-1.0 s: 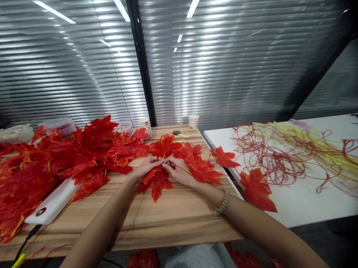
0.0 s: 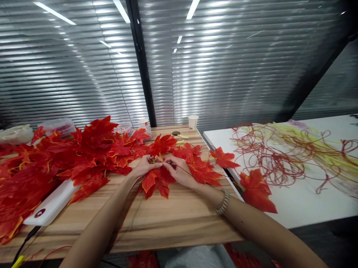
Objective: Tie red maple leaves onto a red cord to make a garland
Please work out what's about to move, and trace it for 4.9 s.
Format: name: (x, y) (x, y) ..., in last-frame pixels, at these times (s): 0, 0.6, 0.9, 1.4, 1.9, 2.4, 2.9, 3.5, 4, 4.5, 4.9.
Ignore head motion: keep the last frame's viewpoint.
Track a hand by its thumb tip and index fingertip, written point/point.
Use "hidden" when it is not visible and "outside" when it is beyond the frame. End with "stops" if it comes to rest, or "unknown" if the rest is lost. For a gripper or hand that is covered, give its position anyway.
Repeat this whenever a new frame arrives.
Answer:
red maple leaf garland on red cord: (166, 165) (166, 165) (165, 165) (166, 166) (166, 166) (166, 166) (166, 163) (167, 161) (168, 162) (168, 156) (167, 158)
left hand: (163, 165)/(162, 163) (165, 164)/(162, 162) (165, 163)/(162, 161) (166, 166)/(162, 163) (165, 167)/(162, 165) (164, 164)/(164, 166) (161, 162)/(161, 164) (160, 154)/(160, 156) (165, 162)/(165, 163) (153, 149)/(156, 152) (159, 157)/(160, 162)
right hand: (164, 164)/(163, 165) (165, 162)/(164, 165) (166, 161)/(164, 163) (164, 161)/(164, 165) (164, 163)/(165, 164) (166, 159)/(168, 159) (167, 157)/(169, 159) (169, 159)/(163, 159) (164, 162)/(163, 160) (165, 159)/(166, 158) (166, 158)/(166, 157)

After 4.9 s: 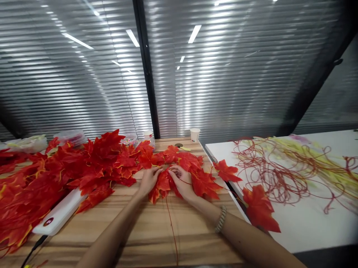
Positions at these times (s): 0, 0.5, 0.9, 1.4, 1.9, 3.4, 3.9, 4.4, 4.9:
red maple leaf garland on red cord: (171, 170) (173, 170) (174, 172) (174, 168) (175, 168) (176, 171) (177, 170) (172, 168) (171, 163)
left hand: (163, 170)/(164, 174) (164, 169)/(166, 167) (166, 169)/(167, 168) (166, 171)/(167, 170) (165, 172)/(168, 172) (163, 172)/(166, 170) (167, 174)/(169, 168) (159, 169)/(161, 165) (158, 166)/(155, 167)
right hand: (170, 171)/(170, 170) (172, 172)/(169, 169) (173, 172)/(173, 167) (171, 173)/(171, 165) (173, 170)/(174, 165) (177, 170)/(171, 166) (175, 169)/(174, 161) (174, 170)/(174, 161) (178, 166)/(177, 159)

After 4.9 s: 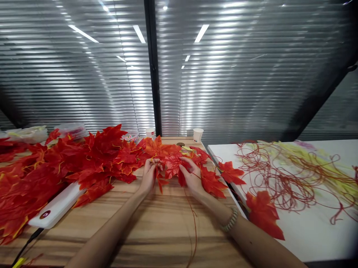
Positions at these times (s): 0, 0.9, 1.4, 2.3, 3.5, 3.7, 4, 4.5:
red maple leaf garland on red cord: (173, 162) (169, 164) (168, 165) (173, 167) stops
left hand: (159, 164)/(156, 164) (161, 164)/(151, 168) (156, 161)/(149, 167) (168, 171)/(163, 172) (168, 169)/(168, 167) stops
right hand: (181, 165)/(180, 158) (177, 168)/(175, 159) (176, 170)/(172, 164) stops

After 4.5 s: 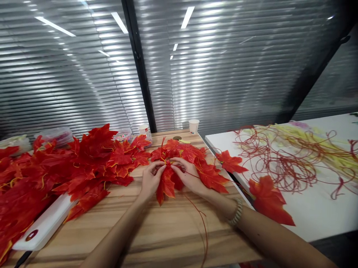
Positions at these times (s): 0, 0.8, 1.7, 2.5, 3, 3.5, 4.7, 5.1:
right hand: (173, 166)/(169, 160) (172, 167)/(167, 163) (173, 169)/(166, 163) (173, 171)/(165, 166) (172, 172)/(164, 168) stops

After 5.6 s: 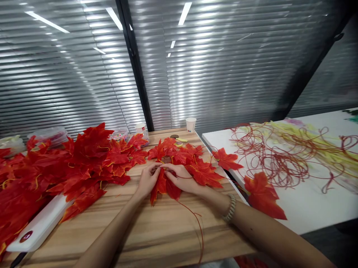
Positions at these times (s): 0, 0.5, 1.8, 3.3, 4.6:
left hand: (162, 168)/(165, 166) (162, 169)/(165, 167) (161, 172)/(167, 168) (160, 165)/(160, 162) (159, 161)/(159, 161)
right hand: (166, 172)/(159, 168) (166, 173)/(157, 168) (165, 175)/(157, 169) (169, 170)/(162, 159) (168, 169)/(160, 163)

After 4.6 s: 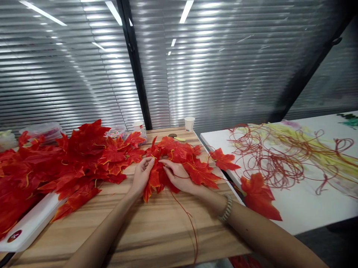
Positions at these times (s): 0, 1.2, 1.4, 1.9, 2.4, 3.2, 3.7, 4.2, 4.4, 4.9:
right hand: (165, 168)/(157, 162) (165, 172)/(154, 166) stops

